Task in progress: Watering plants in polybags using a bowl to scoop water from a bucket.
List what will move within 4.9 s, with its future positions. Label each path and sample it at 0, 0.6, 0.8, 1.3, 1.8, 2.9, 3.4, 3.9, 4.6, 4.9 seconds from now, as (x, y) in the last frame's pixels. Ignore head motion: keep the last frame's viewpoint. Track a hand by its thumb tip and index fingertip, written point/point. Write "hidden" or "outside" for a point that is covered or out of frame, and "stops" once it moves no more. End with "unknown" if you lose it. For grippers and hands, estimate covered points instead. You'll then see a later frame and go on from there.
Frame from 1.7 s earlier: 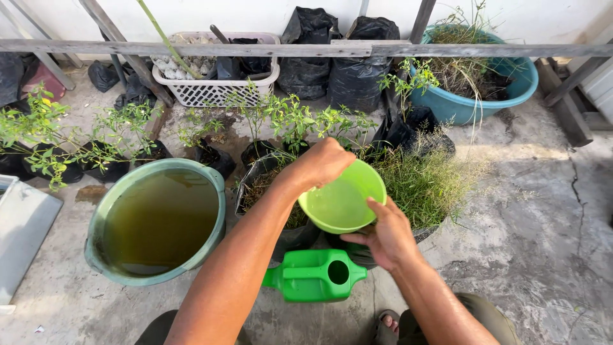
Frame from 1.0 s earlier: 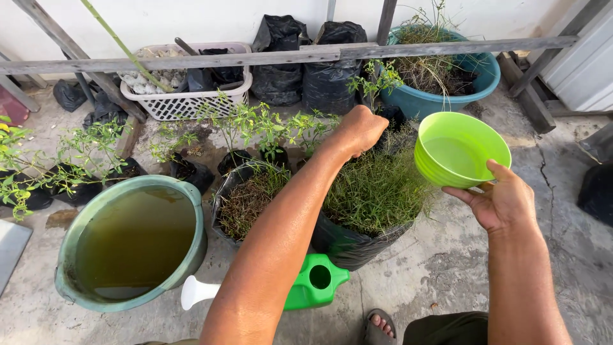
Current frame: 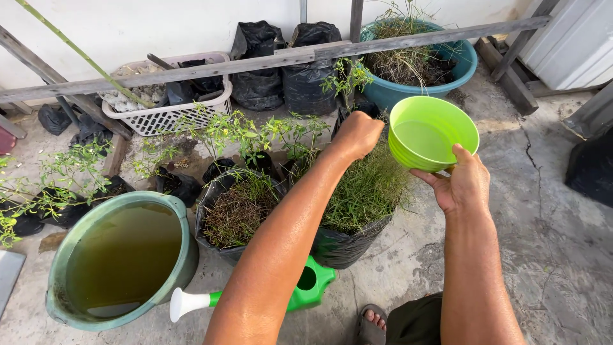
lime green plastic bowl: (433, 134) (418, 137) (394, 145) (379, 146) (437, 141) (431, 137) (381, 147) (418, 143) (439, 143) (440, 142)
left hand: (378, 125)/(371, 139) (387, 121)/(376, 116) (380, 147)/(376, 138) (371, 129)/(365, 136) (367, 96)/(357, 106) (410, 121)/(400, 113) (379, 153)/(374, 152) (377, 113)/(366, 126) (410, 110)/(397, 122) (404, 134)/(393, 138)
right hand: (459, 143)/(450, 135) (443, 146)/(435, 137) (418, 151)/(410, 142) (402, 149)/(395, 140) (462, 149)/(456, 145) (451, 147)/(446, 141) (406, 153)/(398, 144) (443, 150)/(436, 142) (463, 152)/(457, 147) (464, 152)/(457, 148)

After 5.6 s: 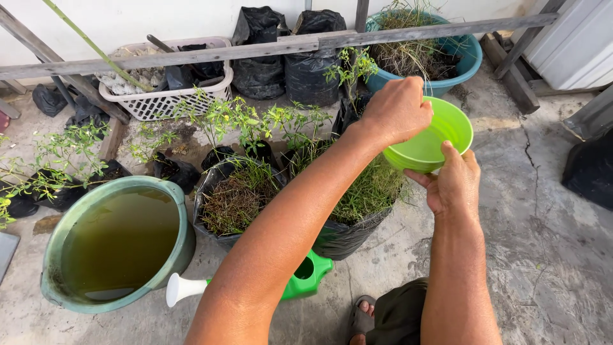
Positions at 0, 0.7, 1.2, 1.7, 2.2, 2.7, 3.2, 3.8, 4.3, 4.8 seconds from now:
lime green plastic bowl: (430, 135) (384, 136) (419, 131) (439, 132) (445, 134) (402, 135) (372, 137) (425, 133) (456, 131) (453, 129)
left hand: (424, 104)/(413, 103) (388, 130)/(381, 137) (357, 108)/(350, 114) (399, 91)/(391, 101) (383, 143)/(374, 157) (386, 127)/(381, 122) (375, 137)/(371, 139) (359, 109)/(353, 117) (407, 103)/(397, 124) (391, 143)/(384, 155)
right hand: (448, 141)/(443, 136) (413, 142)/(405, 131) (445, 139)/(441, 132) (464, 141)/(458, 136) (466, 143)/(464, 138) (422, 140)/(416, 131) (400, 143)/(392, 133) (452, 142)/(447, 135) (480, 142)/(475, 138) (477, 141)/(473, 137)

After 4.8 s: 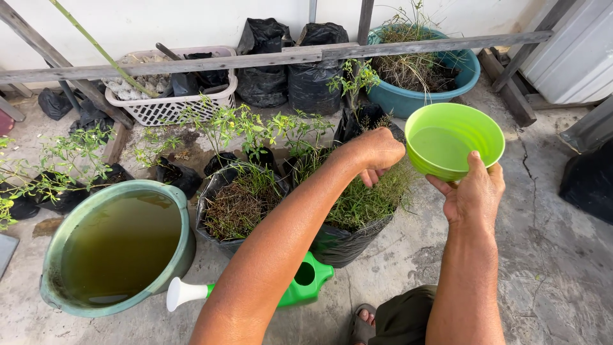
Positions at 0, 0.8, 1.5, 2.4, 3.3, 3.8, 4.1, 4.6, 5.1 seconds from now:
lime green plastic bowl: (454, 141) (368, 147) (420, 133) (444, 128) (370, 140) (396, 136) (431, 133) (471, 130) (440, 127)
left hand: (394, 152)/(386, 164) (375, 161)/(363, 153) (390, 142)/(379, 143) (366, 143)/(358, 151) (388, 153)/(376, 144) (373, 122)/(369, 123) (371, 124)/(367, 127) (415, 126)/(402, 137) (418, 124)/(407, 121)
right hand: (478, 152)/(473, 149) (397, 154)/(390, 144) (450, 133)/(439, 128) (474, 130)/(463, 124) (402, 136)/(389, 133) (424, 134)/(414, 131) (459, 133)/(450, 129) (501, 134)/(488, 134) (469, 131)/(457, 126)

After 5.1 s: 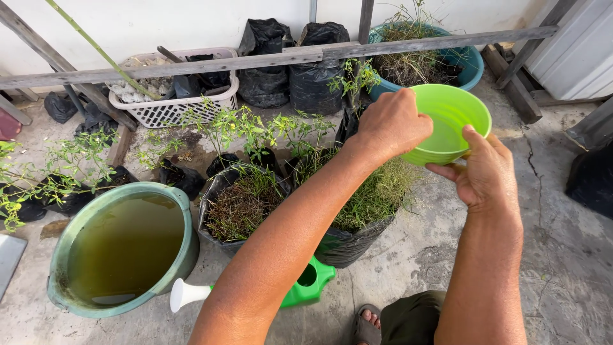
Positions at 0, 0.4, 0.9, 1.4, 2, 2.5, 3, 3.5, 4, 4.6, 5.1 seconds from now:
lime green plastic bowl: (441, 125) (372, 136) (363, 138) (411, 130) (442, 128) (439, 125) (405, 131) (375, 137) (439, 134) (466, 134) (391, 136)
left hand: (418, 122)/(408, 119) (390, 149)/(380, 139) (386, 140)/(383, 140) (397, 129)/(391, 138) (399, 126)/(391, 134) (373, 154)/(363, 165) (402, 135)/(395, 129) (383, 126)/(374, 136) (387, 109)/(376, 115) (416, 134)/(407, 150) (406, 142)/(397, 133)
right hand: (469, 127)/(458, 123) (406, 133)/(392, 130) (397, 135)/(384, 132) (439, 127)/(428, 123) (471, 129)/(462, 123) (469, 127)/(459, 122) (436, 129)/(426, 127) (406, 133)/(392, 131) (470, 133)/(458, 131) (497, 135)/(483, 136) (424, 133)/(412, 133)

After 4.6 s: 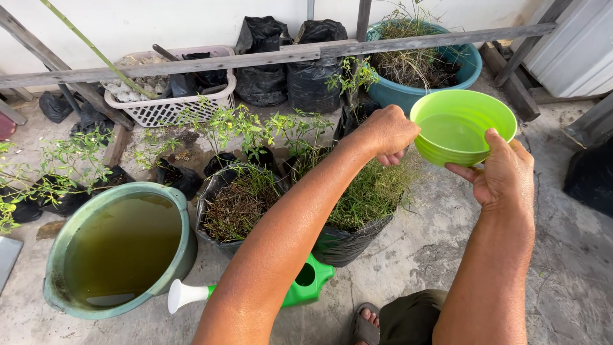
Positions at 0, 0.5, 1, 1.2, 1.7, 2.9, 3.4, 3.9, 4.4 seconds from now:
lime green plastic bowl: (463, 128) (388, 132) (389, 129) (418, 129) (447, 126) (387, 132) (394, 132) (430, 127) (444, 127)
left hand: (412, 129)/(404, 146) (403, 137)/(394, 128) (371, 120)/(368, 126) (372, 118)/(367, 133) (420, 99)/(408, 113) (402, 146)/(393, 137) (384, 103)/(378, 114) (381, 96)/(374, 103) (388, 128)/(382, 139)
right hand: (493, 129)/(479, 130) (421, 128)/(409, 128) (418, 124)/(408, 124) (447, 126)/(438, 125) (476, 127)/(464, 125) (421, 128)/(408, 130) (423, 127)/(412, 129) (463, 126)/(451, 124) (475, 127)/(465, 125)

